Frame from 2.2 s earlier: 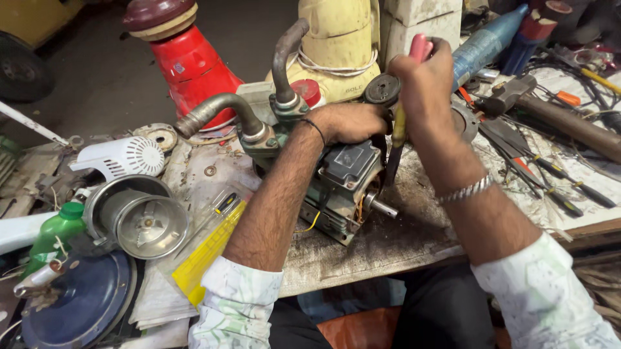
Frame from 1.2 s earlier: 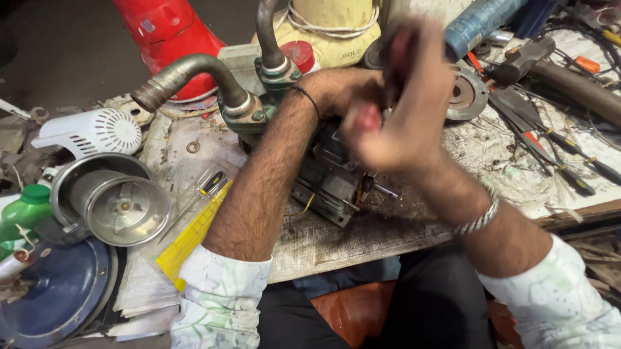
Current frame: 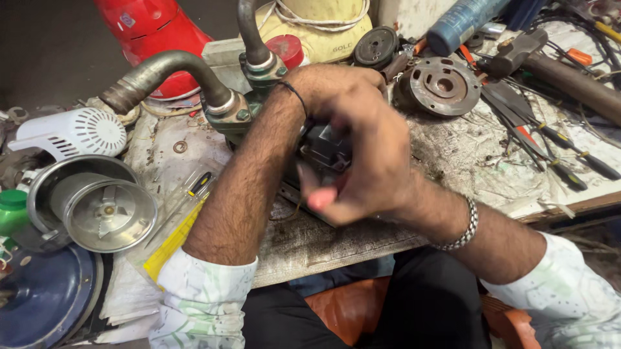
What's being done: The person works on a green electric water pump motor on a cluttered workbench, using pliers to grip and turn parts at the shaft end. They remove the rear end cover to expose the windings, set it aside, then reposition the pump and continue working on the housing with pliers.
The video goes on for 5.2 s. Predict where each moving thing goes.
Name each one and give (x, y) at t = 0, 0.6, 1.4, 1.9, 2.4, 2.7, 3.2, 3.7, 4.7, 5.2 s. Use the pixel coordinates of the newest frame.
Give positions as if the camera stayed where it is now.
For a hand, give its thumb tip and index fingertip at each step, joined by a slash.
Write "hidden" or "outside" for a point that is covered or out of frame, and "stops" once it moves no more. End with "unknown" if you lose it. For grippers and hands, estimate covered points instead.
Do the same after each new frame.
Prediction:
green electric water pump: (306, 147) (305, 148) (308, 153) (308, 153) (308, 147) (315, 154) (305, 134) stops
red and yellow handled pliers: (318, 192) (324, 189) (398, 119) (505, 120) (458, 171) (433, 162) stops
long thin metal bolt: hidden hidden hidden hidden hidden hidden hidden (528, 153) (504, 158) (465, 187)
left hand: (375, 105)/(383, 106) (367, 112)/(373, 107) (373, 100)/(383, 98) (383, 104)/(394, 104) (379, 136)/(387, 122) (371, 146)/(391, 131) (401, 159)/(397, 162) (328, 182)/(304, 146) (346, 196)/(305, 153) (398, 217)/(386, 196)
right hand: (316, 149)/(343, 91) (320, 146)/(355, 93) (407, 66)/(439, 1) (589, 71)/(589, 47) (481, 197)/(489, 181) (448, 203)/(451, 183) (512, 159)/(510, 147) (542, 148)/(544, 139) (526, 163)/(530, 141) (522, 174)/(523, 162)

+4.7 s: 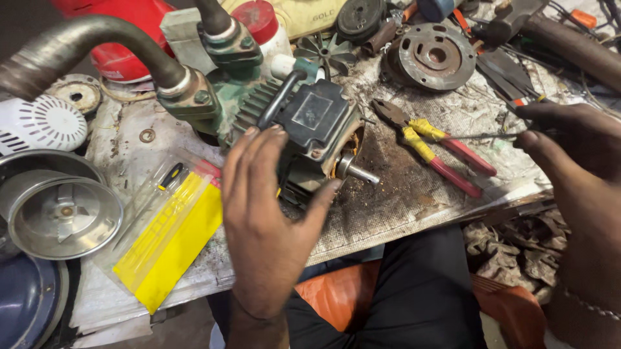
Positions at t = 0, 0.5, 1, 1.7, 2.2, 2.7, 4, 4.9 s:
long thin metal bolt: (500, 135) (459, 169) (424, 174) (393, 178) (394, 181) (390, 182) (420, 177) (386, 178)
left hand: (331, 184)/(282, 138) (387, 205)/(374, 183) (345, 198)/(347, 177) (330, 193)/(329, 179) (337, 193)/(340, 173) (332, 193)/(318, 146) (358, 138)/(272, 64) (315, 57)/(279, 26)
right hand: (523, 139)/(528, 116) (520, 153)/(521, 139) (481, 169)/(497, 134) (455, 172)/(444, 159) (447, 176)/(456, 169) (446, 176)/(453, 167) (475, 179)/(470, 167) (427, 192)/(438, 178)

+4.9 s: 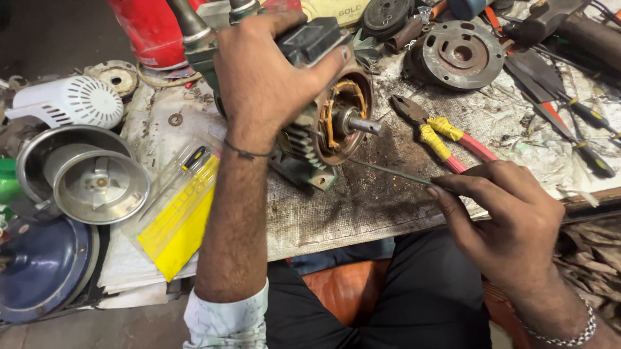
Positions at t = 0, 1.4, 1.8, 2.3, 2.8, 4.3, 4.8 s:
green electric water pump: (296, 107) (313, 87) (293, 92) (283, 93) (264, 97) (296, 113) (293, 114)
long thin metal bolt: (400, 174) (408, 162) (420, 159) (404, 167) (391, 154) (358, 156) (376, 162)
left hand: (337, 50)/(305, 19) (309, 37)/(294, 4) (283, 34)/(263, 2) (267, 34)/outside (241, 31)/outside (352, 67)/(319, 35) (358, 64)/(325, 33)
right hand: (441, 191)/(452, 177) (430, 185)/(439, 172) (424, 184)/(430, 170) (410, 191)/(414, 176) (378, 185)/(378, 171) (361, 161)/(366, 152) (385, 166)/(388, 155)

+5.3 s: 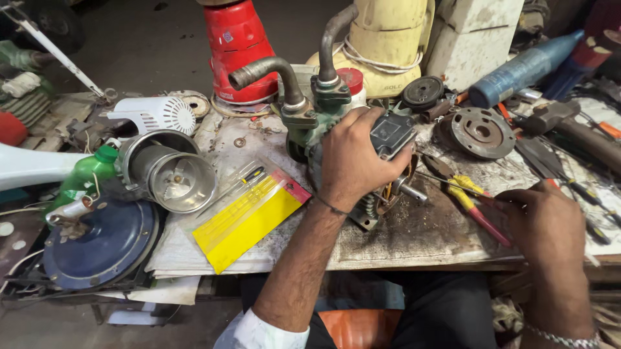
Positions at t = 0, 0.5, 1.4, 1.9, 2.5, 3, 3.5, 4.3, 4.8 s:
green electric water pump: (354, 150) (354, 154) (359, 158) (365, 195) (353, 167) (354, 166) (354, 166) (338, 167) (345, 172)
long thin metal bolt: (458, 186) (477, 180) (477, 180) (477, 180) (477, 180) (477, 180) (471, 164) (440, 195) hidden
left hand: (409, 149)/(383, 109) (316, 133)/(303, 121) (277, 102)/(319, 108) (250, 148)/(289, 144) (281, 149)/(304, 157) (312, 193)/(272, 158) (339, 220)/(327, 175) (333, 228)/(290, 209) (316, 230)/(306, 227)
right hand: (505, 206)/(504, 200) (397, 222)/(433, 187) (393, 222)/(429, 182) (430, 233)/(427, 176) (410, 172)/(408, 147) (478, 170)/(481, 160) (502, 187)/(509, 181) (457, 207)/(442, 194) (425, 208)/(418, 184)

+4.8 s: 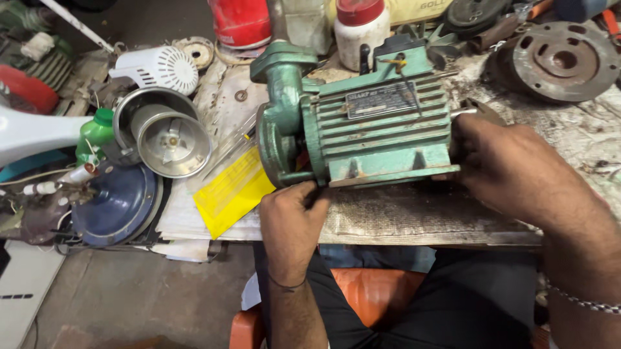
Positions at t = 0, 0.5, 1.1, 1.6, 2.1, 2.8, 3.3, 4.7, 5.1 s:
green electric water pump: (359, 126) (367, 127) (371, 127) (369, 125) (374, 125) (376, 126) (374, 127) (372, 126) (367, 127)
left hand: (326, 193)/(316, 190) (333, 189)/(318, 185) (336, 188)/(320, 184) (337, 188)/(322, 183) (340, 188)/(325, 184) (342, 187)/(327, 185) (342, 187)/(326, 185) (338, 188)/(323, 185) (335, 189)/(321, 185)
right hand: (460, 169)/(454, 139) (441, 173)/(467, 130) (469, 171)/(471, 144) (473, 169)/(465, 144) (477, 161)/(478, 139) (478, 176)/(477, 157) (463, 181)/(467, 155) (473, 171)/(469, 152) (471, 170)/(466, 161)

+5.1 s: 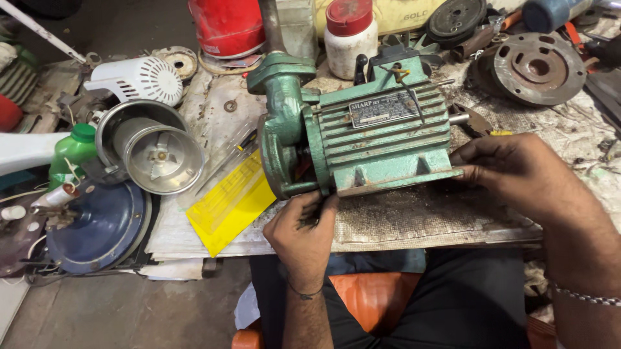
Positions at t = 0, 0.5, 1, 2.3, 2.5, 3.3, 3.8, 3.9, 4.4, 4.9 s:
left hand: (332, 196)/(318, 193) (331, 196)/(316, 194) (332, 196)/(318, 193) (331, 197)/(317, 194) (333, 196)/(317, 193) (417, 226)/(415, 206) (407, 182)/(415, 173) (405, 182)/(412, 171) (406, 178)/(409, 169) (405, 176)/(402, 168)
right hand: (459, 171)/(453, 162) (450, 166)/(444, 175) (456, 175)/(444, 169) (454, 177)/(448, 169) (453, 174)/(447, 168) (453, 176)/(446, 178) (450, 173)/(442, 178) (448, 175)/(443, 173) (447, 167)/(454, 169) (445, 176)/(442, 174)

